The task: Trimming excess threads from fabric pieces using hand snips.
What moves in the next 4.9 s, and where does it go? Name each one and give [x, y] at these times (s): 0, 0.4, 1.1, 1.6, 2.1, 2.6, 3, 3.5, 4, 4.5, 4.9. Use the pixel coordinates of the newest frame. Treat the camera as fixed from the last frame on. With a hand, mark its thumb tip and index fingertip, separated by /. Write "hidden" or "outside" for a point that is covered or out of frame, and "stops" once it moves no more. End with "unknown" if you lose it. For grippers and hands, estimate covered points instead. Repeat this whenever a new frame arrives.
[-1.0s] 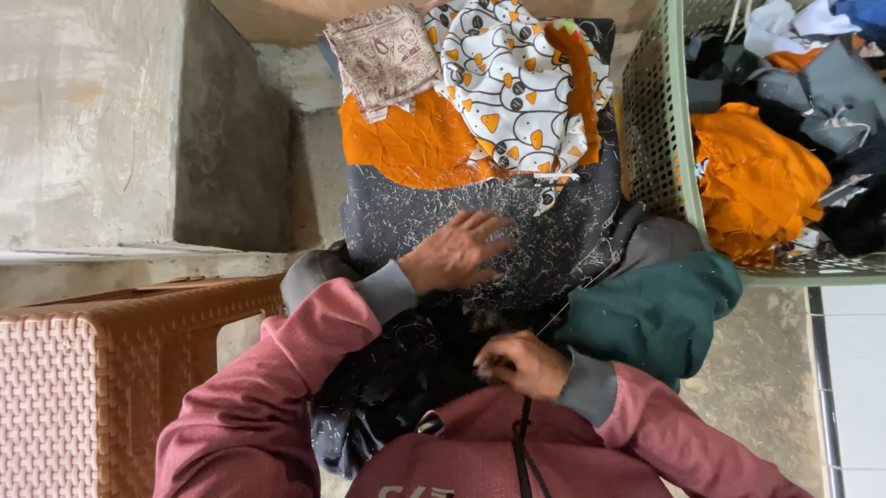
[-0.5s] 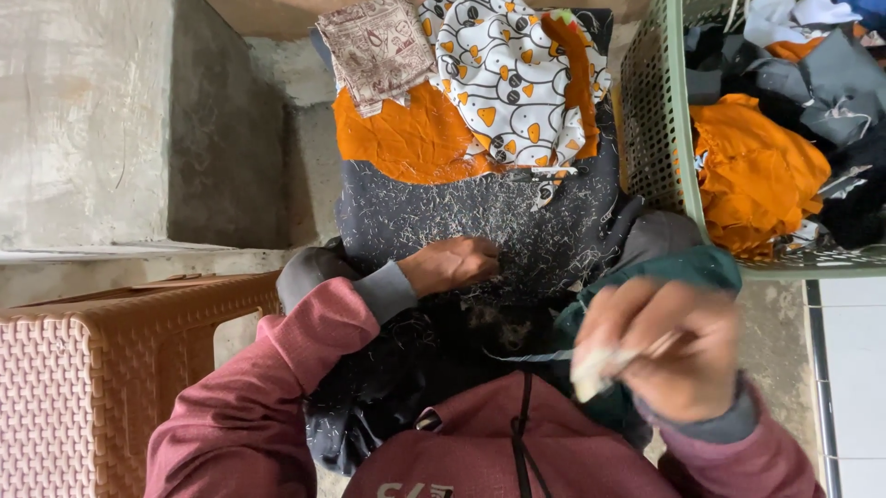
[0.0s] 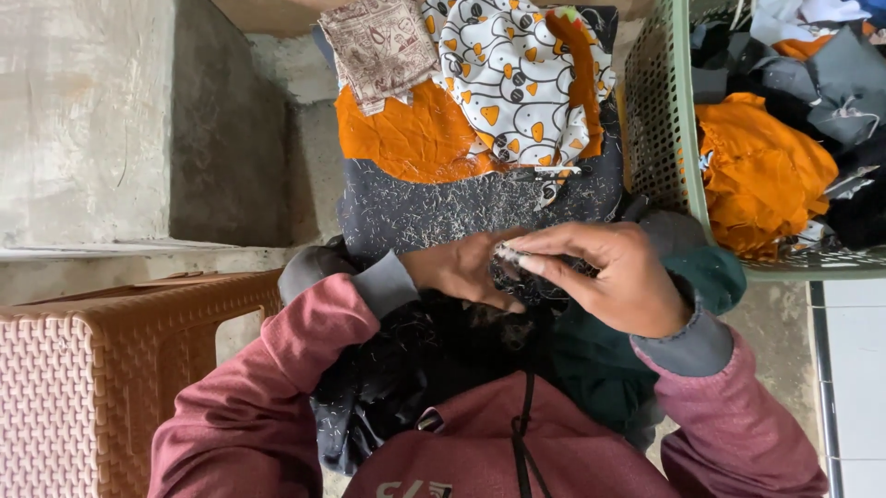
small wad of pale threads: [508, 256] [508, 303] hidden hidden hidden hidden hidden hidden hidden hidden hidden
left hand: [518, 315]/[534, 266] [492, 316]/[481, 313] [490, 312]/[519, 288] [509, 262]/[479, 259] [493, 250]/[490, 242] [495, 226]/[467, 249] [529, 312]/[547, 302] [489, 295]/[573, 286] [467, 255]/[559, 277] [509, 218]/[529, 239] [467, 169]/[422, 131]
right hand: [532, 262]/[522, 245] [569, 297]/[575, 246] [502, 354]/[485, 349] [553, 251]/[549, 242] [560, 314]/[549, 307] [565, 294]/[593, 295] [516, 348]/[503, 267] [478, 334]/[482, 327] [500, 305]/[500, 299] [531, 238]/[527, 222] [550, 86]/[575, 95]

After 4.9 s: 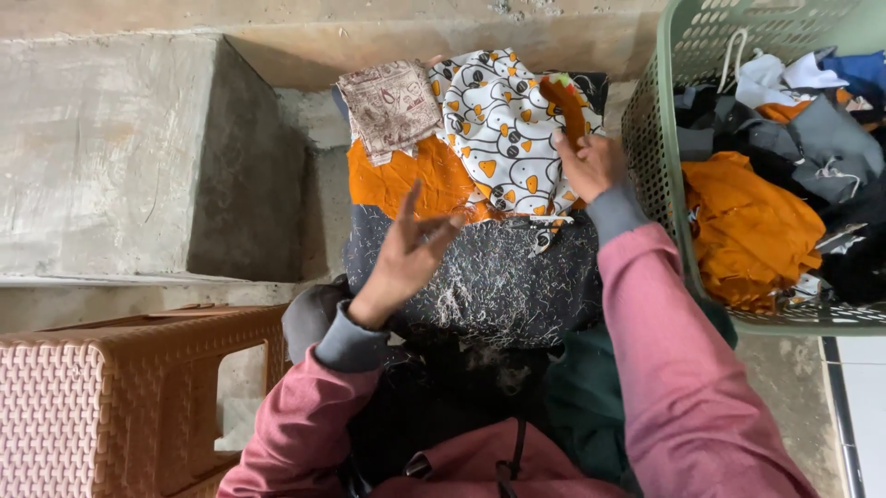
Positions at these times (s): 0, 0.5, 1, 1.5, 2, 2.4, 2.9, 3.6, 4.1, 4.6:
white duck-print fabric piece: [505, 134] [496, 129] [504, 172] [447, 229] [428, 256] [439, 234] [454, 219] [457, 255] [459, 253] [466, 250]
left hand: [464, 219]/[426, 183] [478, 213]/[453, 154] [453, 193]/[472, 135] [436, 185]/[397, 219] [454, 172]/[432, 206] [404, 161]/[405, 164] [281, 135]/[272, 194] [437, 236]/[439, 217] [433, 226]/[434, 226] [430, 213]/[437, 233]
right hand: [548, 143]/[573, 150] [530, 121]/[541, 127] [591, 50]/[597, 78] [534, 99]/[534, 121] [452, 206]/[468, 149] [525, 176]/[521, 150] [594, 191]/[582, 175] [492, 239]/[494, 237] [478, 242]/[474, 242] [526, 160]/[522, 164]

